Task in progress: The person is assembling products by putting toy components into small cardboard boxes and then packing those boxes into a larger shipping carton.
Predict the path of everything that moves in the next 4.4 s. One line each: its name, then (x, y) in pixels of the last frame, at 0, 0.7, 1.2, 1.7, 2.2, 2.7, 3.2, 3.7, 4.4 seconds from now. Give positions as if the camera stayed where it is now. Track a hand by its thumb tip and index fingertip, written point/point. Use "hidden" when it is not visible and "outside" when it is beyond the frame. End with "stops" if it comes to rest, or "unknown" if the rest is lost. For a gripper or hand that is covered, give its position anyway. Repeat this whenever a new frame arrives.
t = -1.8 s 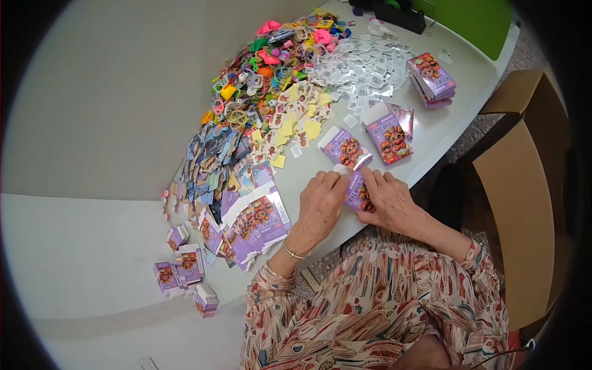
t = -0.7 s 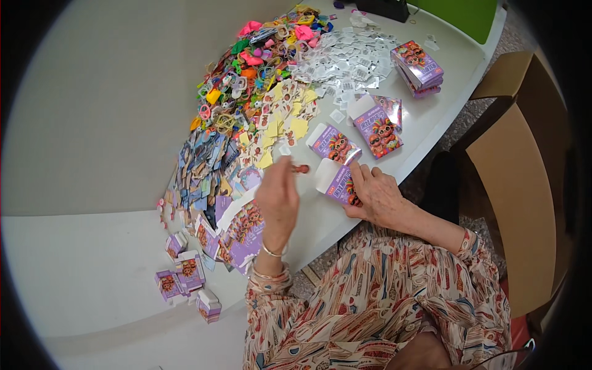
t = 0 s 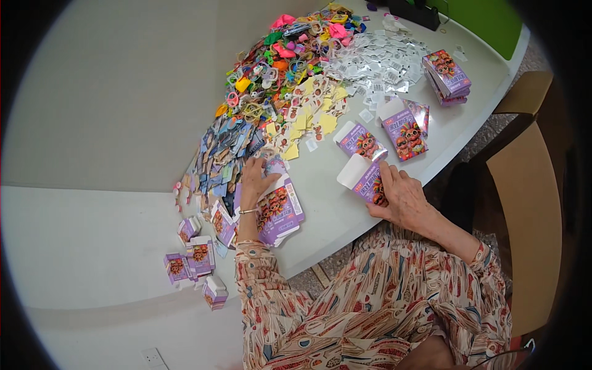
purple toy box: (366, 180) (374, 174) (380, 176) (384, 176) (386, 182) (392, 182) (390, 186) (388, 184) (388, 177)
purple picture card: (274, 167) (294, 135) hidden hidden hidden hidden hidden hidden hidden
left hand: (277, 175)/(264, 161) (266, 142)/(266, 144) (349, 179)/(351, 176) (366, 188)/(350, 164) (370, 192)/(365, 170) (374, 196)/(372, 175) (367, 189)/(368, 176) (362, 185)/(363, 176) (346, 189)/(350, 172)
right hand: (372, 208)/(384, 162) (374, 205)/(387, 159) (375, 206)/(387, 160) (372, 204)/(389, 151) (373, 208)/(376, 165) (376, 207)/(380, 159) (376, 209)/(382, 161) (374, 210)/(381, 162) (376, 199)/(399, 142)

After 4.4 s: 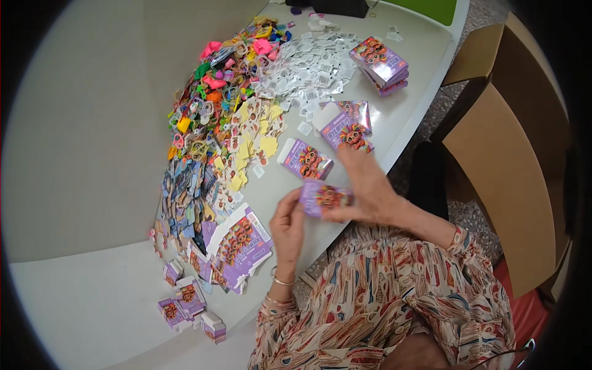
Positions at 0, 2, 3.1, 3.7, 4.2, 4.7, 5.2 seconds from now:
purple toy box: (324, 199) (283, 216) stops
purple toy box: (344, 132) (342, 185) (342, 198) (283, 208) (273, 235) stops
purple toy box: (357, 114) (357, 114) (357, 114) (339, 119) (334, 159) (339, 178) (345, 183)
left hand: (301, 207)/(301, 189) (331, 191)/(323, 175) (333, 205)/(330, 183) (287, 195)/(278, 182) (337, 174)/(307, 151) (340, 189)/(329, 169) (345, 189)/(337, 170)
right hand: (331, 211)/(340, 150) (345, 202)/(340, 157) (342, 213)/(334, 168) (343, 136)/(350, 97) (343, 181)/(350, 133) (344, 197)/(348, 144) (348, 197)/(347, 154)

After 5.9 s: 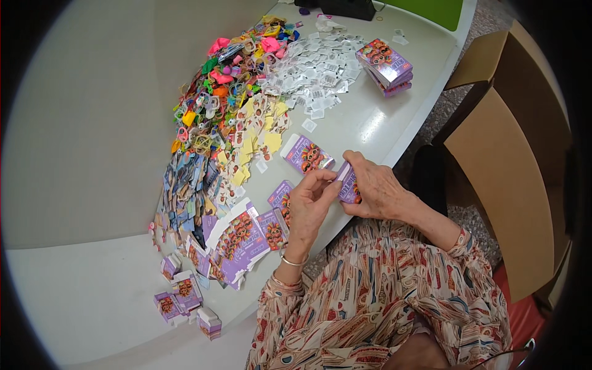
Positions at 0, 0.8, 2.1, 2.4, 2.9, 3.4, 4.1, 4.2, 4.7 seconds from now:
purple toy box: (348, 183) (346, 188) (278, 197) stops
purple toy box: (308, 155) (308, 155) (316, 177) (315, 183) (327, 180) (333, 186) (344, 192) (345, 190) (333, 181)
left hand: (338, 184)/(337, 175) (336, 196)/(333, 179) (318, 187)/(304, 165) (316, 189)/(308, 169) (324, 192)/(313, 170) (317, 181)/(318, 170) (325, 201)/(323, 185) (329, 205)/(327, 187) (340, 209)/(335, 189)
right hand: (349, 201)/(348, 154) (341, 203)/(343, 157) (324, 198)/(328, 138) (328, 203)/(323, 149) (336, 201)/(329, 149) (341, 205)/(330, 156) (350, 213)/(343, 164) (350, 215)/(343, 166) (353, 216)/(348, 162)

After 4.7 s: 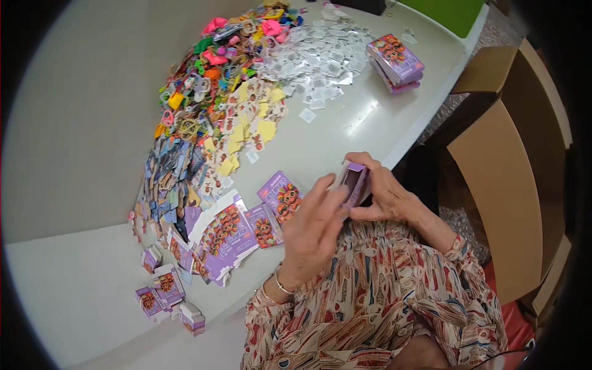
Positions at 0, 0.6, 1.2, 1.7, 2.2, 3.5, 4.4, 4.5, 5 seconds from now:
purple toy box: (355, 184) (348, 185) (347, 185) (346, 187) (350, 188) (348, 172) (345, 172) stops
small cartoon sticker: hidden hidden hidden hidden hidden (252, 143) (303, 123) (305, 123) (323, 138)
small white barcode label: (307, 115) (307, 115) (307, 115) (307, 115) (307, 115) (307, 115) (311, 115) (309, 115) (333, 131)
left hand: (342, 209)/(339, 188) (325, 196)/(325, 185) (329, 192)/(325, 188) (323, 188)/(322, 182) (334, 177)/(330, 148) (253, 142)/(249, 148) (297, 119)/(297, 116) (301, 114)/(300, 111) (315, 134)/(315, 130)
right hand: (350, 215)/(349, 158) (352, 209)/(345, 161) (350, 203)/(350, 160) (350, 207)/(349, 164) (355, 208)/(343, 169) (351, 194)/(352, 146) (347, 196)/(346, 149) (346, 196)/(346, 149) (345, 192)/(345, 143)

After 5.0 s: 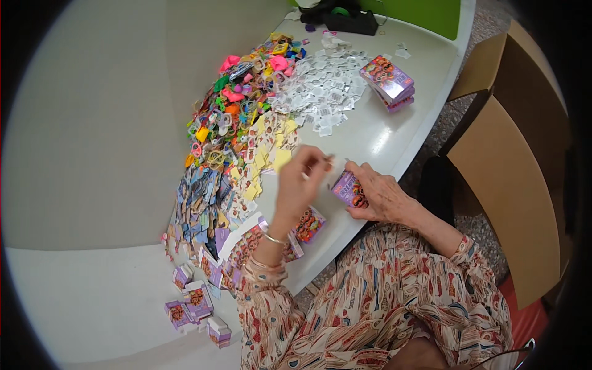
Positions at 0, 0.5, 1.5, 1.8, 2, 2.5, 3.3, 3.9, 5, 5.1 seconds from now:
purple toy box: (350, 189) (349, 194) (340, 181) (339, 179) (339, 179) (340, 178) (337, 180) (336, 181) (340, 184) (341, 184)
small soccer ball toy: hidden hidden hidden hidden hidden hidden hidden (219, 154) (314, 163) (318, 163)
left hand: (321, 161)/(320, 157) (334, 182)/(336, 173) (231, 162)/(229, 161) (241, 144)/(235, 141) (248, 138)/(242, 132) (240, 163)/(237, 156) (234, 151)/(234, 147) (223, 154)/(221, 148) (324, 175)/(327, 162) (326, 169)/(326, 154)
right hand: (354, 210)/(349, 166) (354, 212)/(344, 168) (348, 201)/(339, 157) (347, 199)/(340, 155) (347, 200)/(340, 155) (346, 200)/(339, 156) stops

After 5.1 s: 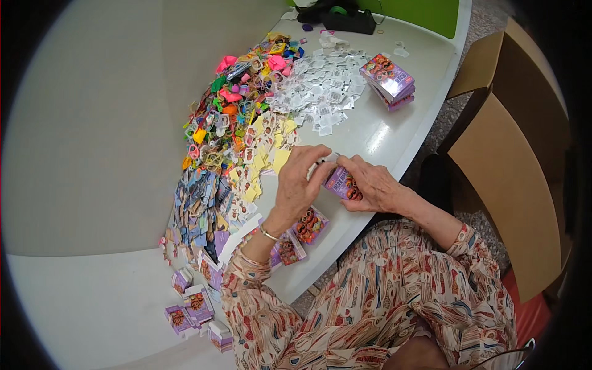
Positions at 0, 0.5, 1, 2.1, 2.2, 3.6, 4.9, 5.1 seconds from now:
purple toy box: (310, 224) (310, 224) (310, 224) (310, 224) (310, 224) (310, 224) (340, 198) (341, 199)
purple toy box: (343, 182) (347, 181) (348, 183) (356, 170) (356, 171) (360, 185) (362, 139) (362, 139)
small soccer ball toy: (321, 161) (336, 166) hidden hidden hidden hidden hidden hidden
left hand: (328, 167)/(328, 152) (325, 172)/(324, 157) (336, 169)/(336, 166) (345, 171)/(336, 152) (345, 173)/(338, 153) (350, 188)/(349, 170) (320, 198)/(317, 180) (322, 199)/(323, 187)
right hand: (347, 201)/(339, 157) (347, 201)/(343, 156) (348, 204)/(347, 153) (357, 192)/(357, 142) (357, 191)/(358, 142) (363, 199)/(355, 153) (346, 216)/(342, 174) (349, 218)/(342, 178)

